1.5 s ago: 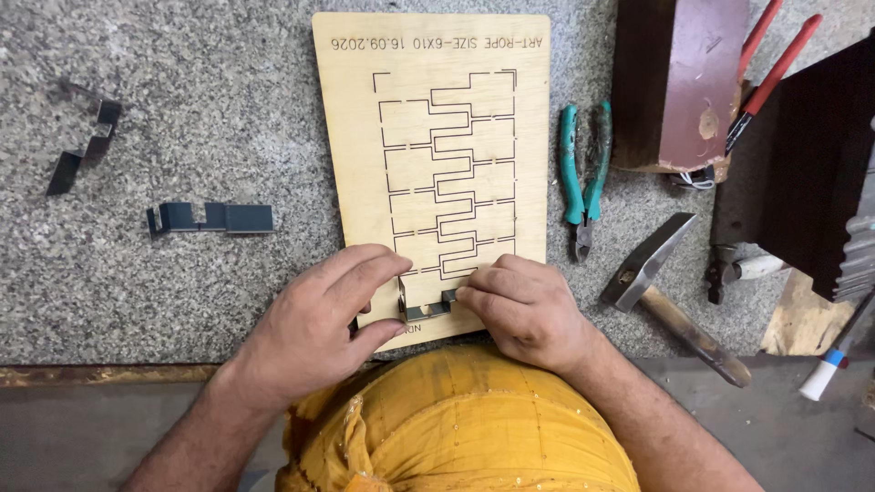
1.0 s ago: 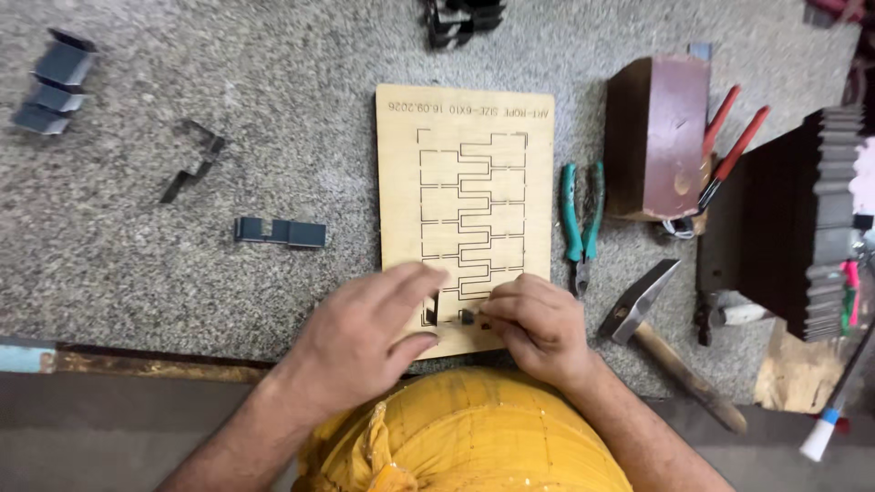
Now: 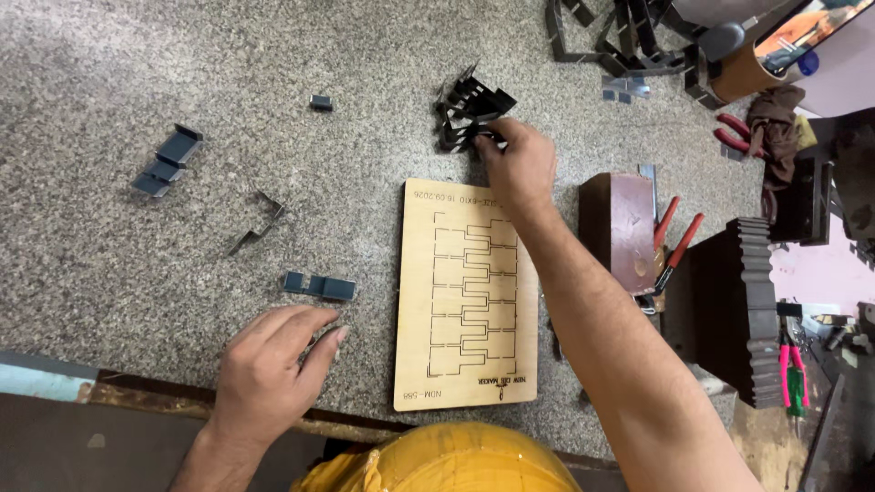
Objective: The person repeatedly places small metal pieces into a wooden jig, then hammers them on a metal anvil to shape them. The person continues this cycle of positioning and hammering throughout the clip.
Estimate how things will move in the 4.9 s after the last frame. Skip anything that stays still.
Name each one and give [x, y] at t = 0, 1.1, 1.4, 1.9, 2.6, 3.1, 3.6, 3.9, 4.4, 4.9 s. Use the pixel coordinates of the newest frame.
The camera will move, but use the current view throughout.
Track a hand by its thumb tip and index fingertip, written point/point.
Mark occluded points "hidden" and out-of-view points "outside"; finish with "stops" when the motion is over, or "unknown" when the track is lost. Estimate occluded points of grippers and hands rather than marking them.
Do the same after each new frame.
bent dark steel strip: [320, 286] [448, 374] [446, 370] [442, 364] [440, 354] stops
left hand: [337, 335]/[326, 316] [427, 359]/[423, 321] [423, 386]/[422, 325] [422, 378]/[423, 336] [416, 371]/[421, 333] stops
right hand: [479, 141]/[490, 128] [465, 384]/[463, 367] [470, 370]/[470, 356] [469, 364]/[467, 352] [465, 358]/[462, 347] stops

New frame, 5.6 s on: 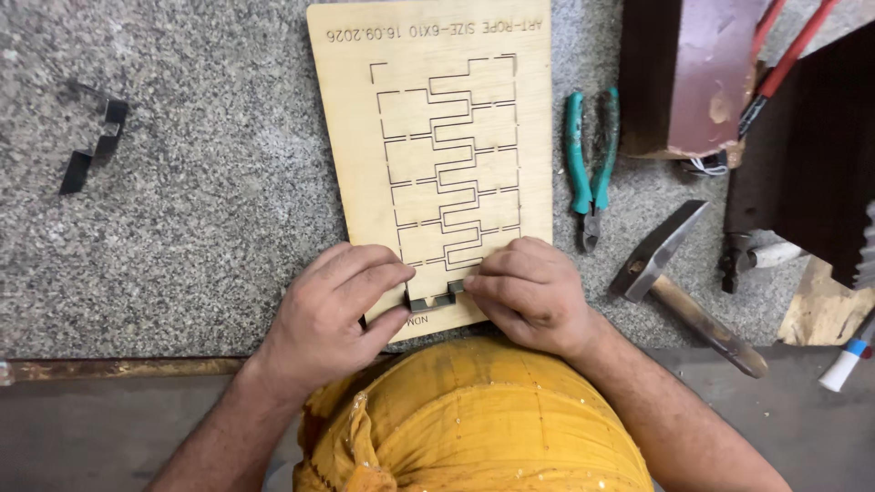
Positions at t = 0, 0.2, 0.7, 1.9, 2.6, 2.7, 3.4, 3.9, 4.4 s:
bent dark steel strip: [437, 299] [446, 319] [587, 426] outside outside outside outside outside outside
wooden-handled hammer: [675, 297] [675, 297] [675, 297] [805, 362] outside [848, 388] [874, 427] [832, 378] [872, 399]
left hand: [405, 314]/[407, 272] [409, 328]/[409, 287] [559, 407]/[558, 391] outside/[867, 271] outside outside outside outside outside
right hand: [471, 293]/[469, 284] [486, 309]/[482, 300] [655, 430]/[661, 433] [784, 434]/[815, 405] [830, 473]/outside [816, 465]/outside [827, 471]/outside [815, 463]/outside [830, 473]/outside

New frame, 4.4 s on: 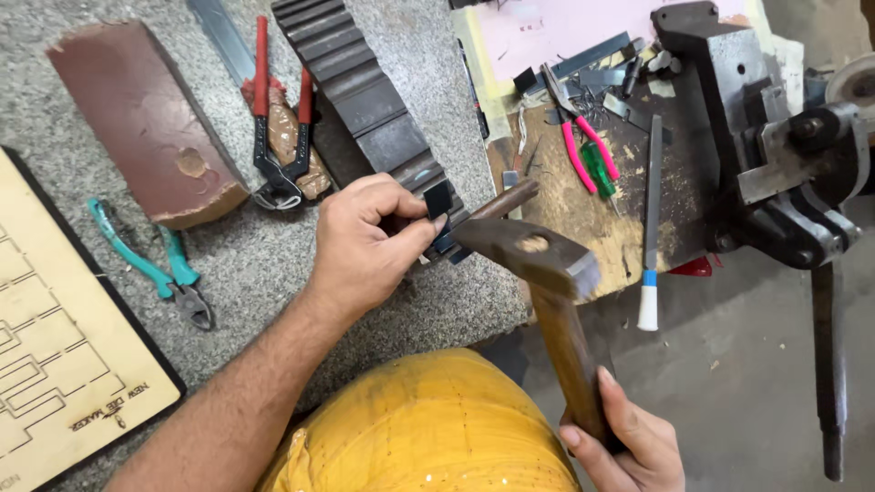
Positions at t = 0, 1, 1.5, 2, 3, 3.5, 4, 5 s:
bent dark steel strip: [442, 227] [135, 475] outside outside outside outside outside outside
wooden-handled hammer: [565, 332] [340, 305] stops
left hand: [434, 220]/[414, 220] [112, 483]/[146, 460] outside outside outside outside outside outside
right hand: [569, 434]/[610, 377] [215, 491]/[157, 466] [7, 467]/outside [12, 428]/outside [5, 410]/outside [9, 408]/outside outside outside

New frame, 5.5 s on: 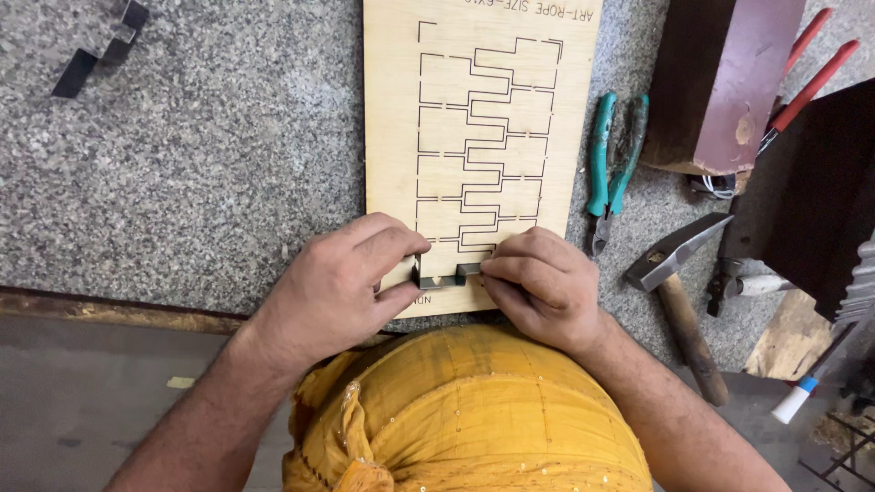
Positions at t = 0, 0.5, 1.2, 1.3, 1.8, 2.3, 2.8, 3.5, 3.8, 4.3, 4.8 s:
bent dark steel strip: [446, 280] [447, 275] [448, 275] [448, 274] [453, 280] [563, 298] [738, 307] [849, 324] [844, 322] [847, 323] [852, 322]
wooden-handled hammer: [680, 306] [680, 306] [680, 306] [680, 306] [680, 306] [680, 306] [630, 301] [793, 416] [799, 415] [791, 407] [799, 423]
left hand: [420, 295]/[422, 247] [418, 288]/[424, 247] [416, 285]/[425, 249] [416, 285]/[425, 249] [420, 287]/[431, 243] [550, 290]/[546, 283] [734, 293]/[738, 282] [851, 308]/[855, 300] [845, 305]/[844, 298] stops
right hand: [483, 275]/[490, 267] [483, 272]/[488, 264] [488, 269]/[491, 257] [489, 268]/[492, 258] [493, 278]/[499, 269] [574, 343]/[590, 349] [657, 372]/[682, 356] [755, 479]/[783, 452] [767, 488]/[820, 456] [764, 486]/[845, 472] outside/[847, 477]

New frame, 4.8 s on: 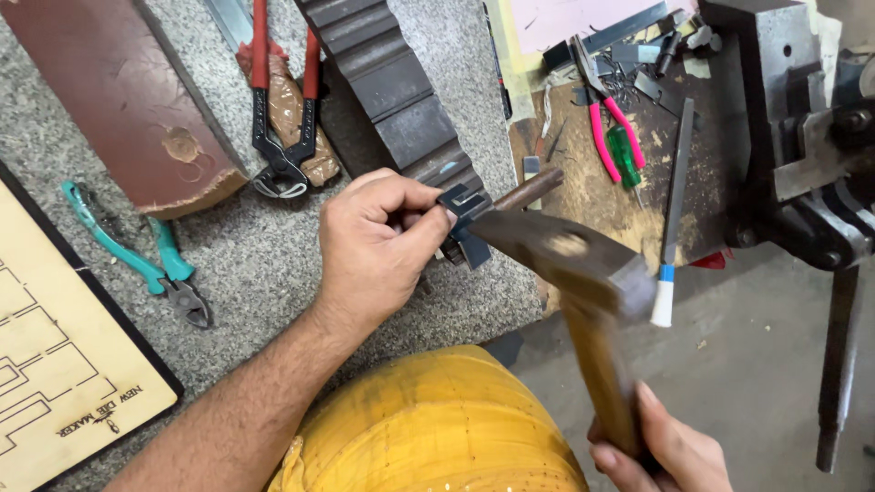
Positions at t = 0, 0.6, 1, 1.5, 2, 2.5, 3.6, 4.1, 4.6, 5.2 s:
bent dark steel strip: [465, 223] [466, 217] [467, 228] [208, 314] outside outside outside outside [156, 398] [429, 264]
wooden-handled hammer: [599, 342] [565, 344] [591, 320] [464, 350] [333, 323] [349, 319] [349, 319] [349, 319] [359, 333] [625, 300]
left hand: [445, 211]/[438, 207] [448, 210]/[441, 206] [443, 212]/[437, 210] [181, 296]/[157, 269] outside outside outside outside [164, 431]/[152, 376] [433, 295]/[416, 251]
right hand: [606, 445]/[641, 389] [587, 445]/[614, 393] [594, 443]/[642, 377] [521, 420]/[521, 381] [311, 407]/[284, 372] [0, 434]/outside [8, 410]/outside outside [413, 385]/[431, 347] [604, 418]/[608, 378]

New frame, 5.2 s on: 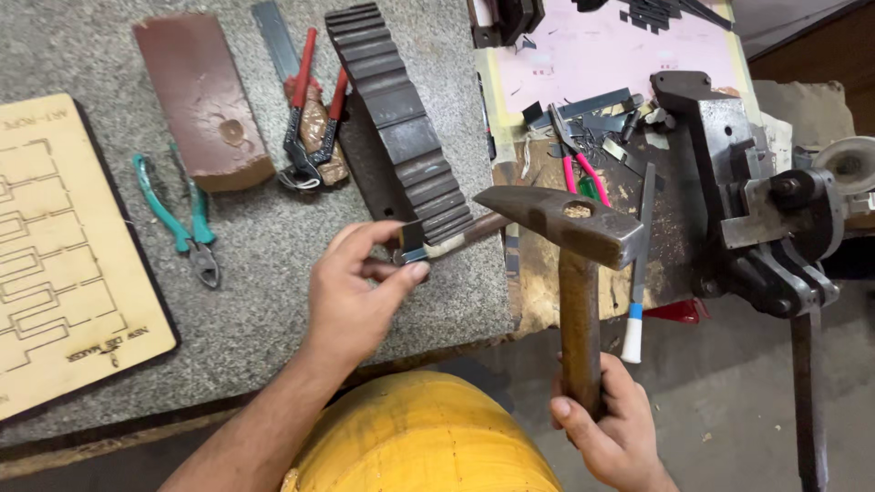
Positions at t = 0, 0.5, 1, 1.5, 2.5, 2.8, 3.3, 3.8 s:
bent dark steel strip: [413, 246] [435, 229] [438, 228] [441, 227] [443, 230] [393, 234] [56, 320] outside
wooden-handled hammer: [580, 301] [563, 322] [540, 329] [552, 333] [534, 332] [543, 338] [352, 357] [261, 329]
left hand: [415, 272]/[403, 235] [444, 246]/[428, 211] [448, 249]/[434, 217] [453, 248]/[436, 220] [451, 250]/[439, 221] [398, 262]/[386, 219] [61, 351]/[44, 309] outside
right hand: [560, 402]/[565, 368] [562, 422]/[582, 352] [554, 431]/[584, 371] [564, 437]/[583, 392] [549, 431]/[578, 373] [544, 442]/[582, 378] [462, 405]/[426, 371] [277, 388]/[263, 344]

